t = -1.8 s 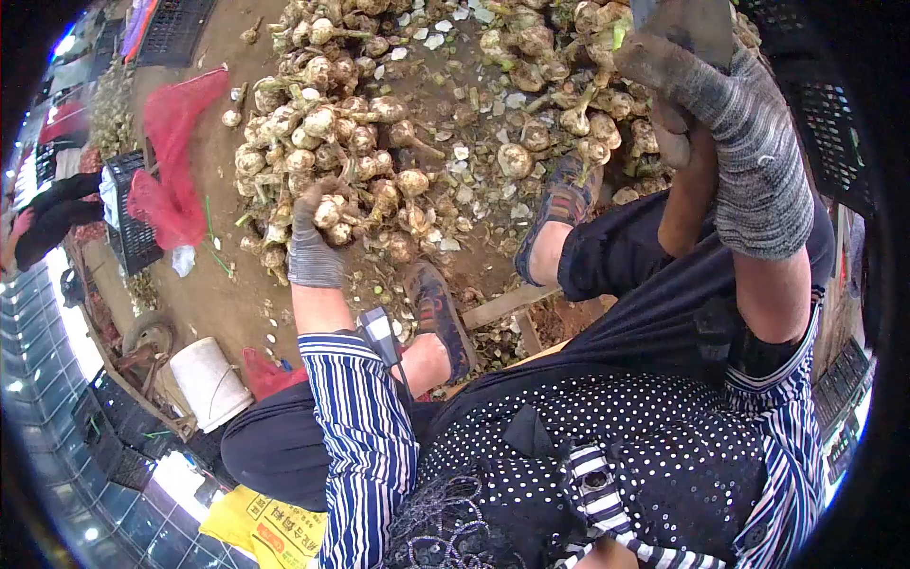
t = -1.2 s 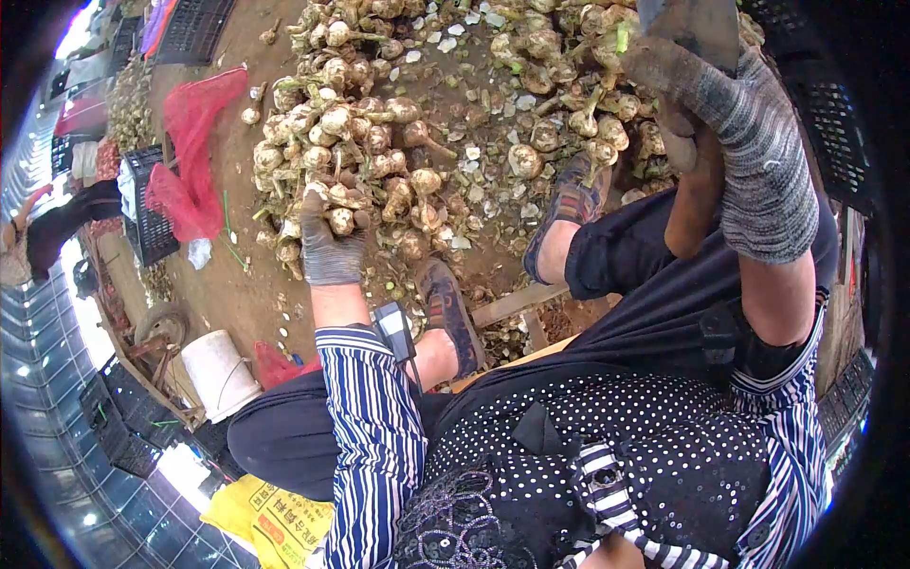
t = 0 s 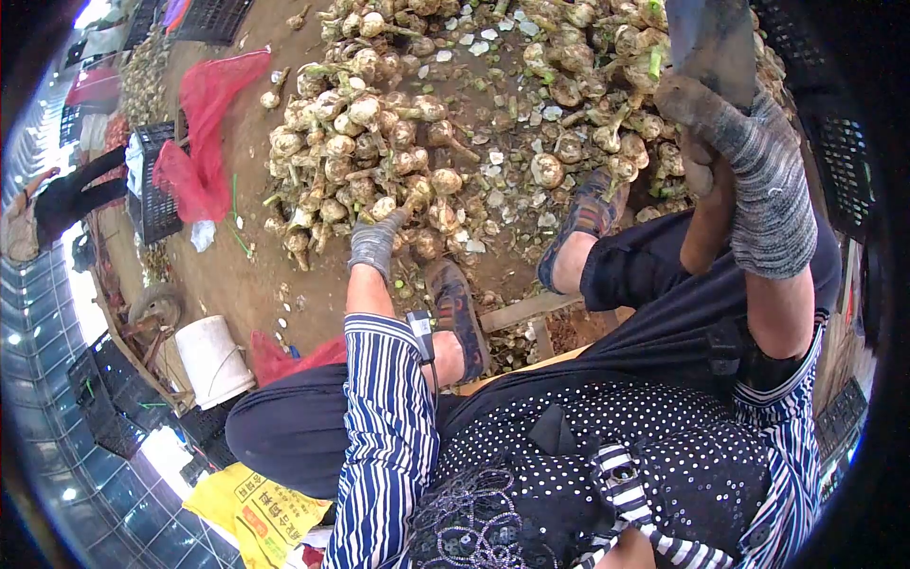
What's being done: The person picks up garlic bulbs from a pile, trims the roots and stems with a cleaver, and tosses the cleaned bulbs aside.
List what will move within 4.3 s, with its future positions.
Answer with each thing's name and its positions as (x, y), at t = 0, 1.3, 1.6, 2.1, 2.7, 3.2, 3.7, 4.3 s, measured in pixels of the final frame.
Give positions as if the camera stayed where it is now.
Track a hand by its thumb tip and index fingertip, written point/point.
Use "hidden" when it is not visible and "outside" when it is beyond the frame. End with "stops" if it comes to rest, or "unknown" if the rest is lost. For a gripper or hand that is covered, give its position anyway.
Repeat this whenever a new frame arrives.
cleaver with wooden handle: (714, 68) (686, 69) (658, 61) (627, 54) (615, 89) (474, 152) (480, 156) (462, 155)
handful of small garlic bulbs: (381, 209) (383, 234) (389, 233) (400, 232) (359, 257) (444, 303) (461, 316) (377, 320)
garlic bulb with stem: hidden hidden hidden hidden (355, 205) (444, 195) (463, 210) (316, 240)
left hand: (407, 209)/(366, 222) (390, 221)/(390, 231) (389, 223)/(378, 239) (390, 213)/(362, 215) (336, 217)/(357, 207) (447, 227)/(441, 183) (463, 250)/(454, 202) (322, 270)/(333, 227)
right hand: (693, 107)/(678, 97) (670, 125)/(653, 113) (646, 100)/(638, 102) (610, 97)/(604, 98) (580, 138)/(576, 108) (528, 219)/(527, 186) (539, 213)/(536, 192) (527, 222)/(527, 213)

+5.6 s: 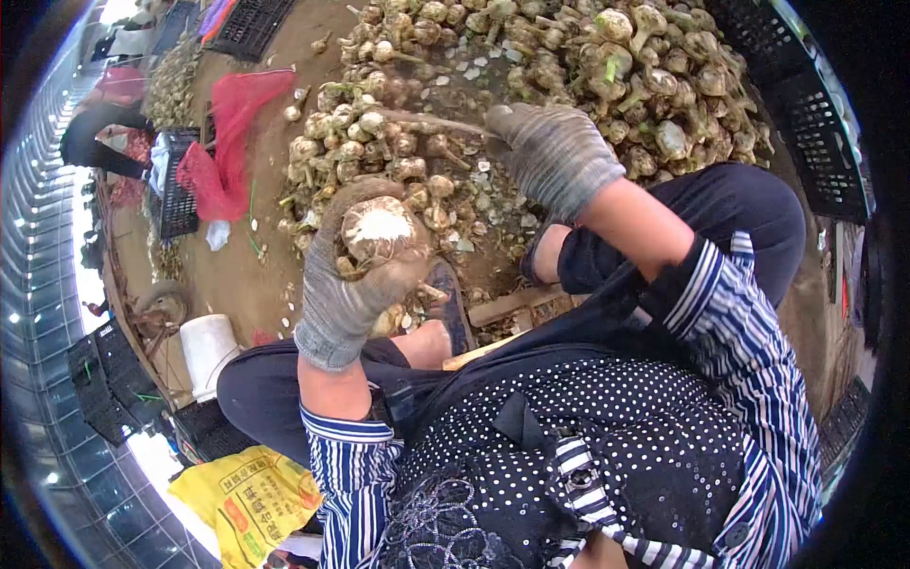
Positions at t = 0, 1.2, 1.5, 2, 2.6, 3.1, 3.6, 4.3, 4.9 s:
cleaver with wooden handle: (448, 125) (607, 62) (575, 59) (428, 190) (472, 136) (413, 126) (623, 35) (589, 50) (448, 139)
handful of small garlic bulbs: (390, 316) hidden hidden hidden (383, 310) (393, 273) (480, 203) hidden hidden
garlic bulb with stem: (441, 186) (442, 197) (443, 197) (436, 168) (373, 214) (335, 195) (477, 134) hidden hidden
left hand: (408, 270)/(386, 194) (458, 204)/(423, 186) (455, 209)/(423, 191) (447, 178)/(448, 165) (420, 244)/(365, 174) (368, 215)/(353, 195) (487, 134)/(500, 142) (442, 141)/(419, 170) (462, 158)/(453, 146)
right hand: (508, 153)/(507, 147) (573, 76)/(572, 83) (556, 88)/(559, 85) (512, 185)/(501, 167) (521, 154)/(515, 147) (457, 173)/(463, 162) (608, 61)/(596, 72) (559, 93)/(562, 95) (533, 156)/(525, 133)

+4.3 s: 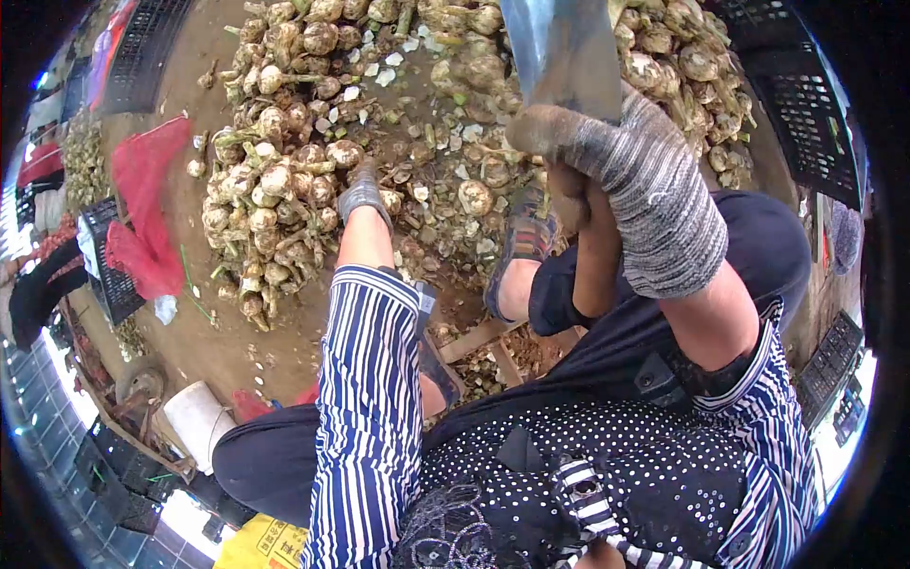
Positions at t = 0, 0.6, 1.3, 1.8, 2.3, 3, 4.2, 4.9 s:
cleaver with wooden handle: (566, 68) (373, 228) (371, 145) (388, 269) (357, 237) (605, 74) (348, 349) (386, 169)
handful of small garlic bulbs: hidden hidden (352, 451) (354, 389) (368, 409) (374, 271) hidden (346, 416)
garlic bulb with stem: hidden hidden (309, 362) (303, 306) (299, 334) (509, 146) hidden hidden
garlic bulb with stem: hidden hidden hidden hidden hidden hidden (352, 270) (290, 341)
left hand: (366, 159)/(347, 193) (395, 223)/(380, 200) (365, 397)/(302, 328) (323, 324)/(295, 282) (312, 361)/(308, 315) (361, 205)/(331, 191) (359, 305)/(357, 282) (330, 357)/(292, 304)
right hand: (527, 153)/(524, 140) (489, 222)/(473, 194) (454, 188)/(448, 165) (421, 289)/(423, 269) (429, 282)/(430, 255) (580, 107)/(569, 112) (459, 296)/(417, 259) (437, 232)/(437, 201)

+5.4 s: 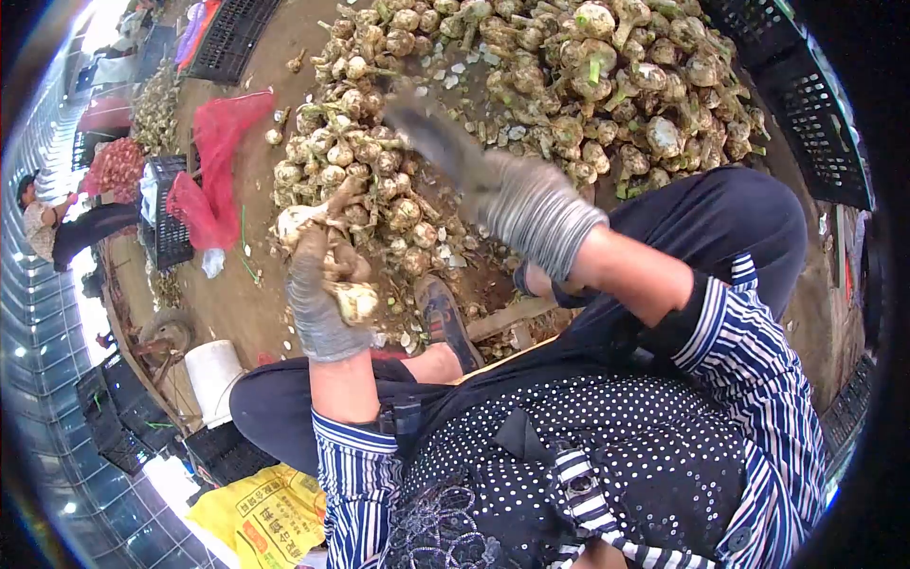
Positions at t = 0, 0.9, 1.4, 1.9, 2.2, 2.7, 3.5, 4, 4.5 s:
cleaver with wooden handle: (438, 142) (533, 98) (468, 119) (454, 131) (464, 141) (397, 273) (429, 120) (412, 178) (660, 94)
handful of small garlic bulbs: (353, 297) (381, 266) (393, 253) (445, 290) (447, 250) (414, 318) (369, 334) (383, 311) (506, 210)
large garlic bulb: hidden hidden (409, 153) (449, 186) (460, 198) (405, 224) (348, 244) (304, 221) (517, 131)
left hand: (322, 235)/(335, 209) (401, 231)/(372, 221) (373, 195)/(388, 182) (490, 220)/(435, 161) (493, 237)/(435, 163) (428, 252)/(416, 211) (377, 262)/(347, 227) (335, 245)/(349, 221) (529, 148)/(531, 151)
right hand: (471, 201)/(475, 185) (506, 136)/(519, 135) (489, 172)/(490, 154) (483, 192)/(478, 166) (495, 210)/(493, 192) (480, 250)/(456, 226) (475, 163)/(477, 137) (443, 224)/(444, 203) (629, 30)/(615, 33)

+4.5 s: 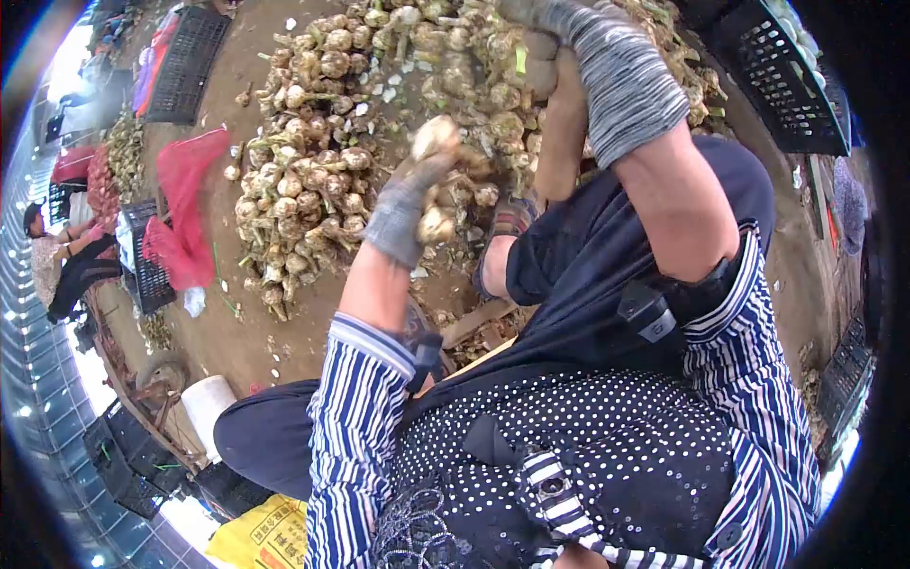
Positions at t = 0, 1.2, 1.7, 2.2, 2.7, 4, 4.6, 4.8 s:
cleaver with wooden handle: (563, 71) (448, 150) (417, 105) (425, 91) (327, 135) (409, 66) (359, 79) (268, 232)
handful of small garlic bulbs: (437, 222) (359, 270) (315, 275) (198, 512) outside hidden hidden hidden
garlic bulb with stem: hidden (390, 256) (390, 256) (390, 256) (390, 256) (405, 240) (323, 218) (322, 222)
left hand: (449, 156)/(457, 156) (360, 281)/(349, 265) (277, 243)/(309, 223) (178, 519)/(175, 493) outside (403, 255)/(395, 227) (304, 210)/(317, 197) (322, 243)/(314, 209)
right hand: (512, 10)/(503, 17) (420, 144)/(422, 138) (409, 168)/(408, 146) (433, 135)/(444, 130) (359, 176)/(377, 165) (394, 123)/(424, 125) (372, 139)/(379, 116) (336, 211)/(321, 182)

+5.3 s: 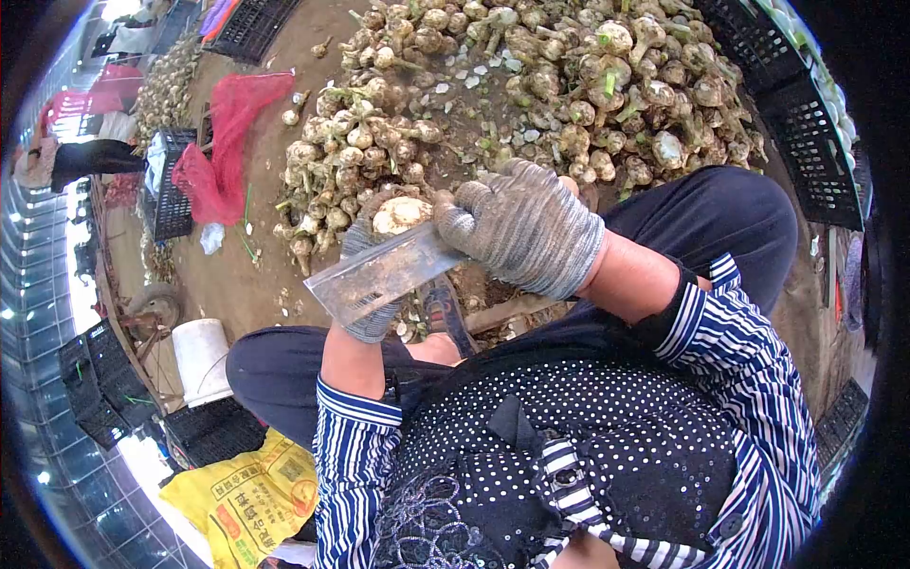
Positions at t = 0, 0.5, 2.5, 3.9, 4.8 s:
cleaver with wooden handle: (388, 272) (420, 243) (486, 96) (395, 233) (389, 168)
garlic bulb with stem: hidden hidden (415, 245) (402, 192) (350, 211)
left hand: (429, 240)/(425, 205) (441, 256)/(453, 231) (395, 262)/(384, 240) (432, 235)/(424, 189) (395, 250)/(404, 194)
right hand: (476, 239)/(447, 205) (476, 196)/(458, 172) (464, 137)/(458, 115) (480, 220)/(459, 186) (460, 181)/(455, 158)

